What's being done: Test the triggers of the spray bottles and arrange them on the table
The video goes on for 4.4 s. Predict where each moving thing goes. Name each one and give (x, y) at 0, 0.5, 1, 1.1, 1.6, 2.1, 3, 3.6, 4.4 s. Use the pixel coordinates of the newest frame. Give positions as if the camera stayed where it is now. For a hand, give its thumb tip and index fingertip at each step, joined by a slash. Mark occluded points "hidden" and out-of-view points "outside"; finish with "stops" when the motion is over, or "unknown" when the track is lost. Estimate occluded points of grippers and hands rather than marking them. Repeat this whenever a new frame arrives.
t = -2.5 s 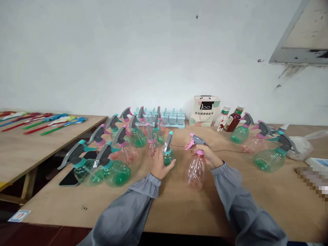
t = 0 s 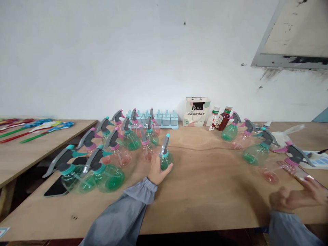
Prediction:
green spray bottle: (165, 158) (181, 172) (181, 161) (182, 164) (179, 162) (179, 159) (178, 160) (189, 148) (212, 132)
left hand: (169, 162)/(164, 148) (183, 183)/(180, 160) (153, 149)/(141, 142) (154, 151)/(143, 143) (155, 154)/(146, 144) (156, 155)/(147, 144) stops
right hand: (267, 171)/(282, 168) (178, 160)/(181, 148) (179, 147)/(174, 142) (179, 147)/(174, 143) (180, 147)/(176, 145) (182, 144)/(178, 140) (180, 145)/(176, 142) (186, 133)/(185, 133) (204, 134)/(218, 132)

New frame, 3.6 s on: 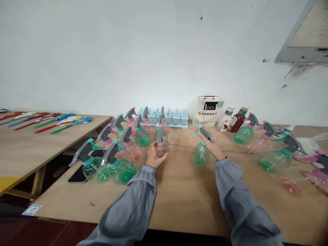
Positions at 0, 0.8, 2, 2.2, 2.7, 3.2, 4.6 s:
green spray bottle: (202, 150) (224, 134) (230, 132) stops
pink spray bottle: (161, 148) (162, 148) (179, 154) (183, 161) (192, 162) (196, 164) (193, 166)
green spray bottle: (163, 134) (163, 134) (163, 134) (163, 134) (160, 133) (163, 152) (163, 151)
left hand: (166, 154)/(158, 142) (167, 154)/(159, 143) (180, 164)/(174, 150) (187, 169)/(176, 153) (168, 135)/(157, 128) (167, 153)/(159, 145) (168, 154)/(160, 145)
right hand: (197, 134)/(196, 134) (215, 136)/(231, 134) (190, 153)/(195, 138) (178, 156)/(178, 141) (185, 144)/(181, 140) (189, 148)/(181, 144) (187, 150)/(184, 149)

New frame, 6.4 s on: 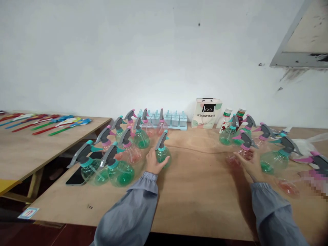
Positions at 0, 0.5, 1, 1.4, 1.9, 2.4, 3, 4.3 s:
green spray bottle: (162, 152) (162, 152) (162, 152) (177, 158) (191, 162) (199, 166) (197, 169) (195, 170)
pink spray bottle: (162, 124) (162, 124) (162, 124) (162, 124) (162, 126) (162, 136) (161, 150) (162, 150)
left hand: (167, 155)/(159, 146) (167, 155)/(158, 146) (167, 155)/(159, 146) (179, 162)/(173, 151) (166, 128)/(160, 124) unknown

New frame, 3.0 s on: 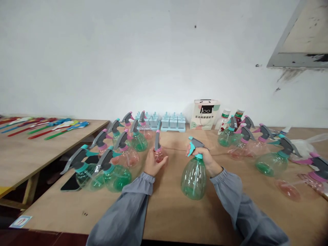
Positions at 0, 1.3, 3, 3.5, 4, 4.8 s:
green spray bottle: (194, 173) (192, 174) (257, 171) (255, 167) (253, 162) (253, 162)
pink spray bottle: (158, 153) (159, 153) (159, 153) (159, 153) (170, 158) (182, 165)
left hand: (165, 156)/(157, 148) (165, 156)/(157, 148) (165, 157)/(158, 147) (165, 156)/(157, 148) (169, 161)/(168, 150) (111, 164)/(81, 161)
right hand: (193, 154)/(188, 150) (191, 155)/(187, 152) (253, 163)/(267, 163) unknown

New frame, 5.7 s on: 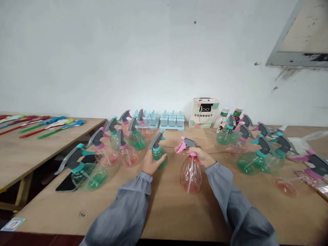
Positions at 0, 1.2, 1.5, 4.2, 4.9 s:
pink spray bottle: (192, 169) (193, 171) (190, 170) (279, 183) (279, 183)
green spray bottle: (158, 154) (158, 154) (158, 154) (166, 160) (181, 161)
left hand: (165, 154)/(158, 146) (164, 154)/(156, 145) (164, 155)/(156, 145) (164, 159)/(164, 148) unknown
right hand: (186, 152)/(177, 144) (187, 154)/(185, 154) (185, 152)/(181, 149) (224, 174)/(228, 167) (176, 148)/(174, 139)

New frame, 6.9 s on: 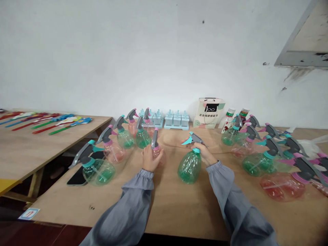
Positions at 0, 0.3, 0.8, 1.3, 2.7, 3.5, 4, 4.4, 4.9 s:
green spray bottle: (191, 163) (192, 163) (191, 162) (208, 149) (215, 130) stops
pink spray bottle: (156, 151) (156, 151) (156, 151) (156, 152) (157, 151) (188, 162) (191, 162) (197, 164) (197, 166)
green spray bottle: (142, 136) (142, 136) (142, 136) (142, 136) (142, 136) (142, 136) (144, 137) (164, 157) (164, 157)
left hand: (161, 149)/(157, 147) (161, 150)/(157, 147) (161, 150)/(157, 147) (160, 150)/(156, 147) (161, 150)/(158, 148) (176, 162)/(172, 148) (152, 135)/(143, 130) (169, 156)/(161, 149) (167, 157)/(162, 150)
right hand: (192, 147)/(185, 142) (191, 147)/(184, 142) (192, 144)/(188, 143) (206, 134)/(206, 131) (211, 133)/(222, 134) (180, 148)/(178, 139) (186, 147)/(182, 142) (193, 148)/(186, 142) (193, 148)/(188, 145)

